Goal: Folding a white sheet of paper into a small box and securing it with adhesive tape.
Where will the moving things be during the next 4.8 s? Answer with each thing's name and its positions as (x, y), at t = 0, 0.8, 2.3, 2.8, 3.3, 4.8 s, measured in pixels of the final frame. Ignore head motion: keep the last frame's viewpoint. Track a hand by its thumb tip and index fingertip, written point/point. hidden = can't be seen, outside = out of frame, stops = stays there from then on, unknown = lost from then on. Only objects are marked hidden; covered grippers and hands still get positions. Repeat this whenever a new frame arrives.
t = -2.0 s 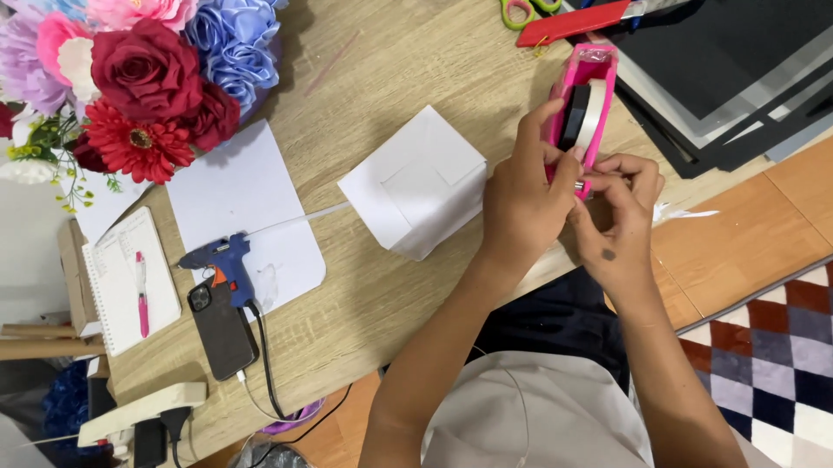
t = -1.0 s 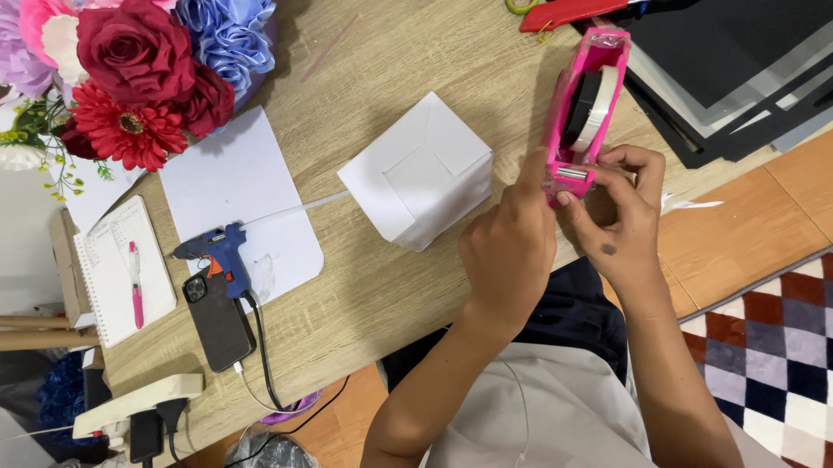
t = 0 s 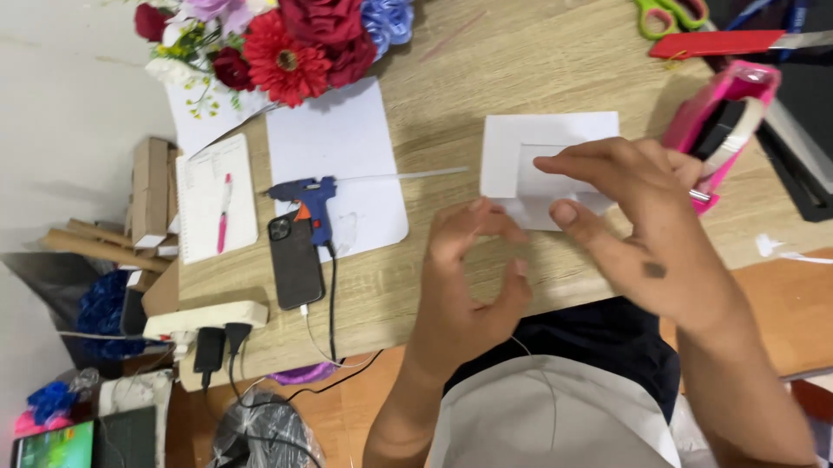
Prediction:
white paper box: (547, 166) (535, 171) (535, 170) (546, 169) (545, 172) (520, 176)
piece of clear tape: (501, 208) (533, 269) (515, 155) (516, 154) (508, 155) hidden
left hand: (514, 257)/(487, 203) (540, 270)/(526, 283) (503, 176)/(489, 135) (503, 174)/(495, 140) (497, 178)/(489, 139) (506, 220)/(480, 133)
right hand: (554, 208)/(541, 166) (539, 264)/(539, 269) (516, 137)/(521, 143) (523, 137)/(499, 98) (513, 138)/(510, 127) (492, 240)/(512, 119)

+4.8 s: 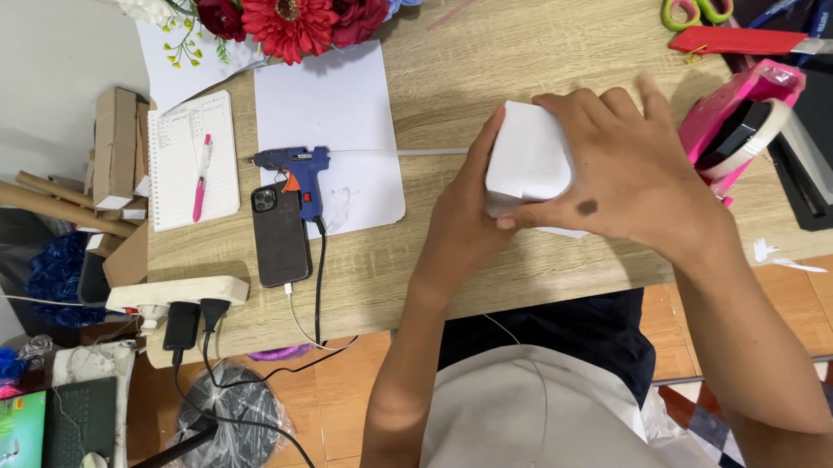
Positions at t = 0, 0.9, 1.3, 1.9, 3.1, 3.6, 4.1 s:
white paper box: (534, 162) (559, 128) (559, 128) (559, 128) (559, 128) (559, 128) (563, 140)
pink tape dispenser: (735, 130) (756, 134) (748, 136) (745, 143) (737, 133) stops
piece of clear tape: hidden hidden hidden hidden (677, 232) (618, 197) (603, 204)
left hand: (519, 208)/(500, 111) (732, 217)/(746, 181) (742, 175)/(753, 121) (699, 233)/(712, 189) (629, 250)/(637, 219) (580, 240)/(579, 198) (538, 205)/(517, 128)
right hand: (502, 228)/(533, 99) (680, 210)/(697, 195) (679, 217)/(691, 210) (677, 213)/(691, 200) (716, 229)/(728, 213) (638, 189)/(640, 188) (772, 130)/(620, 184)

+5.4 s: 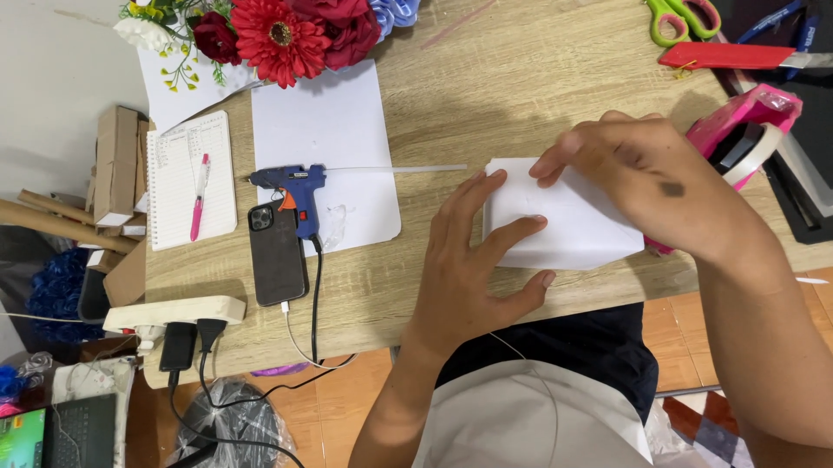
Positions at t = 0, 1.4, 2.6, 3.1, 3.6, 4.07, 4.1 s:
white paper box: (562, 213) (558, 216) (546, 204) (557, 198) outside outside outside
green-handled scissors: (674, 14) (674, 14) (674, 14) outside (685, 56) (746, 198) (730, 200)
left hand: (551, 267)/(540, 223) (550, 261)/(539, 237) (557, 274)/(516, 225) (541, 271)/(526, 125) (600, 32)/outside outside outside
right hand: (565, 135)/(535, 183) (536, 168)/(557, 131) (626, 171)/(607, 134) (668, 25)/outside (661, 18)/outside (685, 346)/(708, 137) (665, 362)/(703, 154)

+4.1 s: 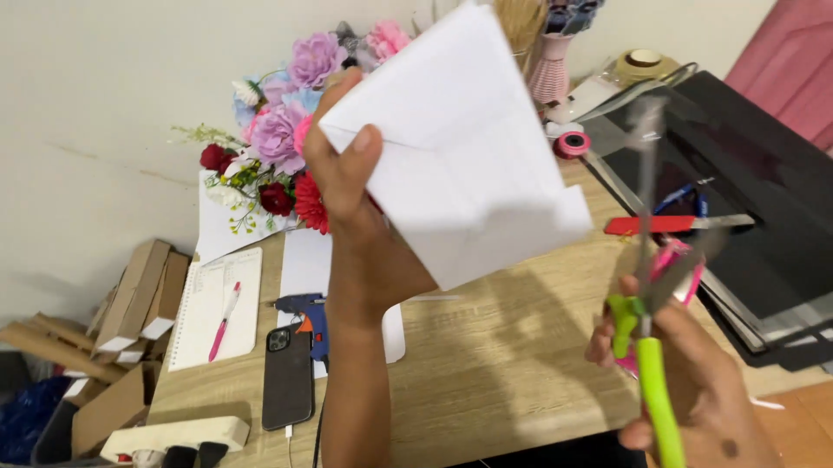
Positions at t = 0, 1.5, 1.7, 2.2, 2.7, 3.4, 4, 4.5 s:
white paper box: (458, 149) (451, 163) (453, 152) (466, 308) (503, 328) (500, 374) (488, 300) (497, 287)
pink tape dispenser: (668, 292) (668, 292) (668, 292) (668, 292) (668, 292) (668, 292) (673, 296) (683, 305)
green-handled scissors: (644, 316) (578, 326) (544, 318) (540, 293) (537, 271) stops
left hand: (375, 139)/(359, 78) (390, 207)/(379, 115) (391, 204)/(384, 121) (406, 306)/(425, 255) (490, 387)/(453, 346) (500, 361)/(486, 328) (490, 354)/(520, 335) (622, 366)/(643, 335)
right hand: (629, 446)/(625, 286) (551, 385)/(581, 305) (546, 367)/(560, 317) (539, 348)/(549, 320) (565, 324)/(563, 295) (572, 399)/(578, 400) (640, 354)/(660, 338) (683, 370)/(679, 348)

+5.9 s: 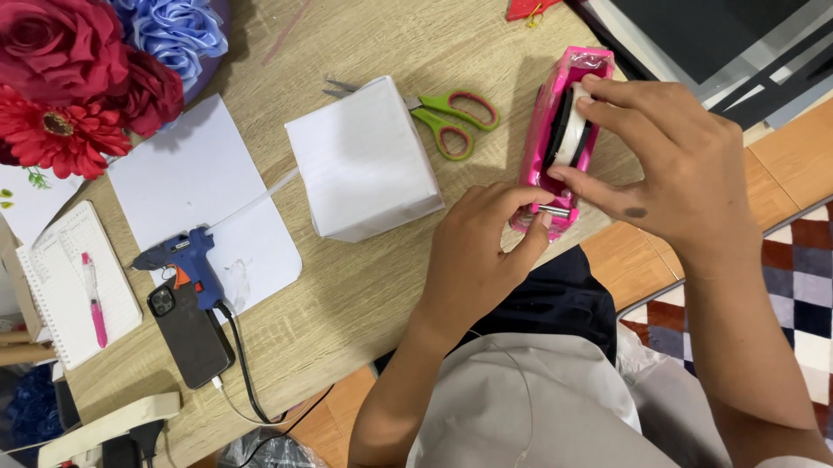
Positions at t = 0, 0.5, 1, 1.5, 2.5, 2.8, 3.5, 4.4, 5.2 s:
pink tape dispenser: (565, 140) (562, 138) (566, 101) (561, 110) (577, 111) (566, 104) stops
piece of clear tape: hidden hidden hidden hidden hidden (519, 244) (451, 256) (421, 206) (420, 209)
left hand: (540, 220)/(551, 200) (544, 219)/(550, 179) (572, 203)/(533, 111) (550, 192)/(523, 245) (535, 186)/(531, 188) (517, 253)/(514, 238) (440, 275)/(442, 249) (392, 211)/(386, 222) (393, 212)/(387, 225)
right hand: (542, 161)/(582, 107) (555, 158)/(570, 155) (549, 240)/(554, 231) (564, 257)/(582, 249) (550, 234)/(558, 231) (549, 230)/(555, 215) (455, 243)/(453, 238) (435, 192)/(438, 181) (432, 207)/(430, 173)

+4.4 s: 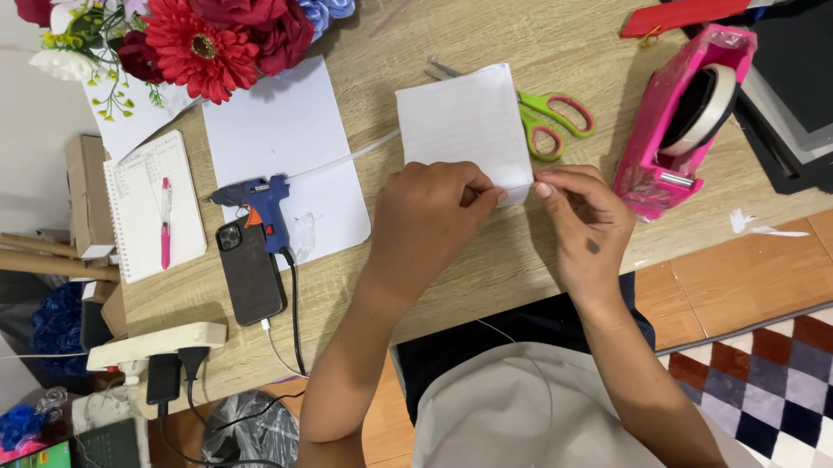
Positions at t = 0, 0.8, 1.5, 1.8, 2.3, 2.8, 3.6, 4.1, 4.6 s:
piece of clear tape: (519, 191) (517, 194) (503, 191) (504, 191) (494, 200) (519, 215) (524, 206) (508, 193) (516, 203)
left hand: (491, 190)/(484, 199) (493, 190)/(485, 201) (488, 191)/(488, 193) (490, 192)/(484, 199) (482, 208)/(478, 212) (502, 239)/(497, 238) (500, 209)/(494, 204) (476, 206)/(482, 174) (489, 207)/(478, 210)
right hand: (534, 181)/(539, 171) (526, 196)/(535, 162) (506, 186)/(496, 145) (504, 185)/(495, 148) (494, 192)/(496, 145) (527, 238)/(536, 175) (540, 201)/(562, 175) (533, 197)/(547, 174) (535, 192)/(546, 190)

